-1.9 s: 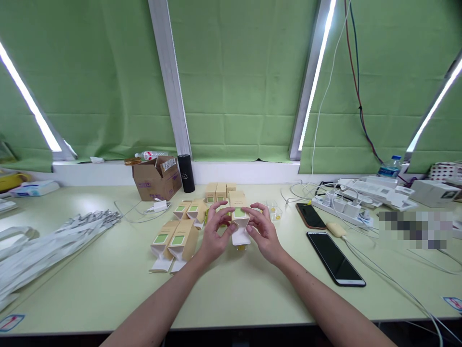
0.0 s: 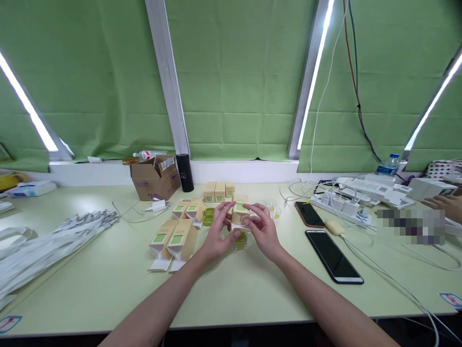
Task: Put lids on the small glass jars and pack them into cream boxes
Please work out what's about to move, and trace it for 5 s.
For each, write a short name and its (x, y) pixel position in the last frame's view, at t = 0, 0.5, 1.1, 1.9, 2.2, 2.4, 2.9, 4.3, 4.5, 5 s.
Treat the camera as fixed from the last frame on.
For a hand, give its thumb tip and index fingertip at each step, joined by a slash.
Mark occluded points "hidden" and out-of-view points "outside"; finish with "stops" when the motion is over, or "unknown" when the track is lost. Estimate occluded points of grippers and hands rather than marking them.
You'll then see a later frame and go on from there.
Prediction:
cream cardboard box with green label: (240, 212) (237, 210) (235, 211) (236, 209) (236, 210) (236, 211) (235, 204) (223, 210) (229, 218) (234, 230)
small glass jar with green lid: (240, 242) (240, 242) (240, 242) (240, 242) (240, 242) (240, 242) (240, 242) (240, 237) (248, 232) (249, 231)
right hand: (246, 219)/(244, 206) (247, 220)/(241, 207) (241, 228)/(238, 211) (242, 224)/(240, 210) (244, 222)/(239, 211) (244, 221)/(239, 212) (242, 225)/(237, 209) (243, 246)/(238, 230) (250, 240)/(245, 228) (251, 238)/(248, 227)

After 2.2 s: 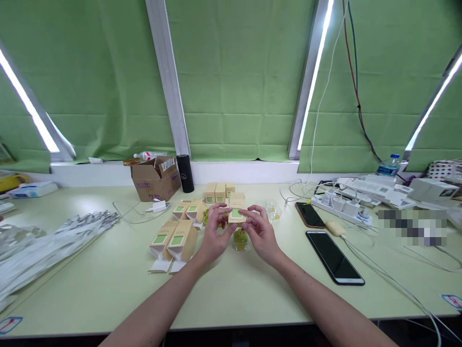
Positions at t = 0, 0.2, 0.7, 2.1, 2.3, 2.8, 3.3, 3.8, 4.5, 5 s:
cream cardboard box with green label: (237, 210) (237, 211) (236, 204) (223, 211) (229, 218) (234, 231) (234, 232) (233, 235) stops
small glass jar with green lid: (240, 240) (240, 240) (240, 240) (241, 238) (249, 233) (249, 232) (249, 232) (249, 232) (254, 217) (242, 213)
left hand: (235, 222)/(232, 212) (235, 221)/(231, 214) (233, 222)/(231, 209) (225, 219)/(214, 206) (227, 226)/(222, 212) (231, 234)/(229, 216) (229, 221)/(232, 223) (230, 218)/(230, 213) (227, 222)/(229, 208) (227, 223)/(231, 208)
right hand: (244, 223)/(240, 212) (245, 222)/(239, 212) (242, 226)/(237, 210) (244, 246)/(239, 231) (250, 241)/(246, 229) (251, 239)/(249, 227) (251, 239)/(249, 228) (252, 238)/(249, 228) (255, 221)/(254, 214) (246, 219)/(244, 206)

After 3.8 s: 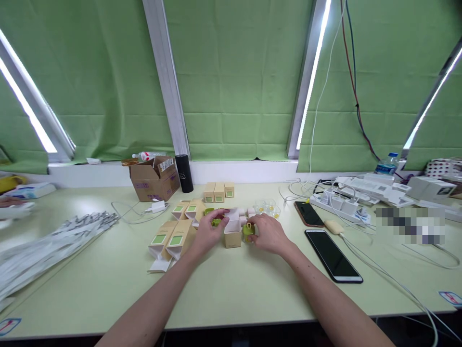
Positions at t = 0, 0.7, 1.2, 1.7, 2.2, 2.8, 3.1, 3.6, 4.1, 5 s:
small glass jar with green lid: (248, 231) (253, 217) (240, 212) (242, 215) (239, 224) (236, 230) stops
right hand: (251, 238)/(248, 227) (254, 221)/(253, 214) (245, 218)/(243, 205) (245, 222)/(241, 209) (243, 231)/(239, 220) (243, 229)/(239, 229) (239, 228)/(234, 228) (239, 226)/(235, 230) (239, 227)/(235, 229) (248, 219)/(248, 214)

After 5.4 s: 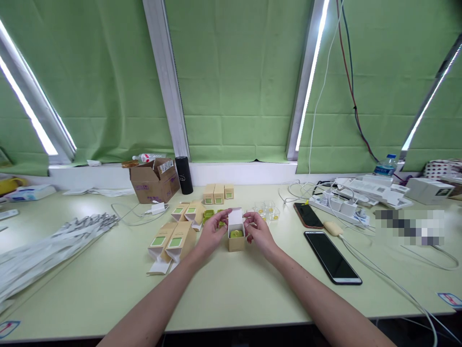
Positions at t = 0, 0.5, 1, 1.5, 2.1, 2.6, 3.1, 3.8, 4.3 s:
left hand: (229, 225)/(232, 211) (234, 226)/(231, 214) (233, 228)/(229, 217) (234, 228)/(230, 218) (231, 230)/(231, 227) (230, 234)/(230, 232) (229, 238)/(232, 237) (228, 239)/(227, 243) (224, 228)/(231, 227)
right hand: (243, 224)/(244, 217) (240, 226)/(243, 219) (239, 229)/(241, 220) (239, 229)/(240, 221) (244, 228)/(240, 224) (243, 232)/(241, 230) (244, 235)/(242, 235) (246, 240)/(243, 242) (248, 241)/(243, 231)

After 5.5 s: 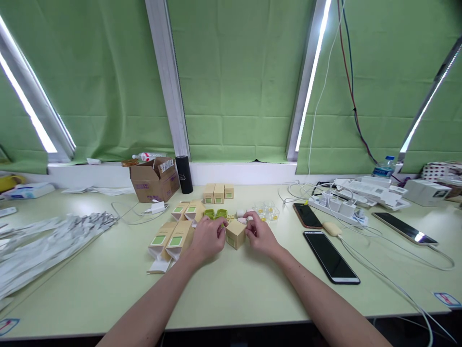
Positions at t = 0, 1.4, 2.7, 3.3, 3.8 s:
cream cardboard box with green label: (236, 234) (240, 234) (228, 193) stops
left hand: (222, 229)/(226, 229) (235, 238)/(246, 226) (229, 204)/(235, 197) (238, 210)/(238, 202) (239, 205)/(237, 197)

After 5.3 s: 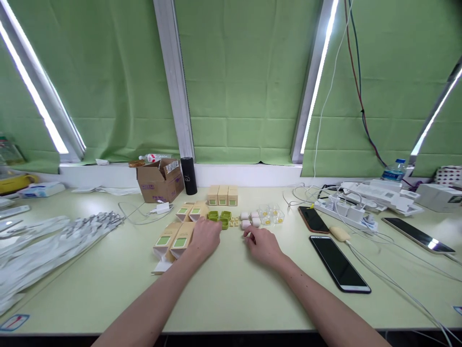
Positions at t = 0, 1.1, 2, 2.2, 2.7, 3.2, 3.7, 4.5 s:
green square lid: (224, 225) (236, 221) (244, 221) (243, 222) (243, 221) (244, 223) (244, 228) (225, 210)
left hand: (215, 229)/(218, 234) (223, 228)/(229, 234) (234, 227)/(244, 216) (234, 226)/(241, 215) (238, 224)/(236, 218) (233, 223)/(238, 220) (240, 234)/(248, 219) (227, 215)/(222, 201)
right hand: (250, 240)/(245, 238) (245, 233)/(244, 217) (246, 229)/(246, 214) (245, 229)/(248, 211) (245, 231)/(244, 212) (244, 229)/(245, 217) (245, 227)/(241, 219) (244, 240)/(237, 233)

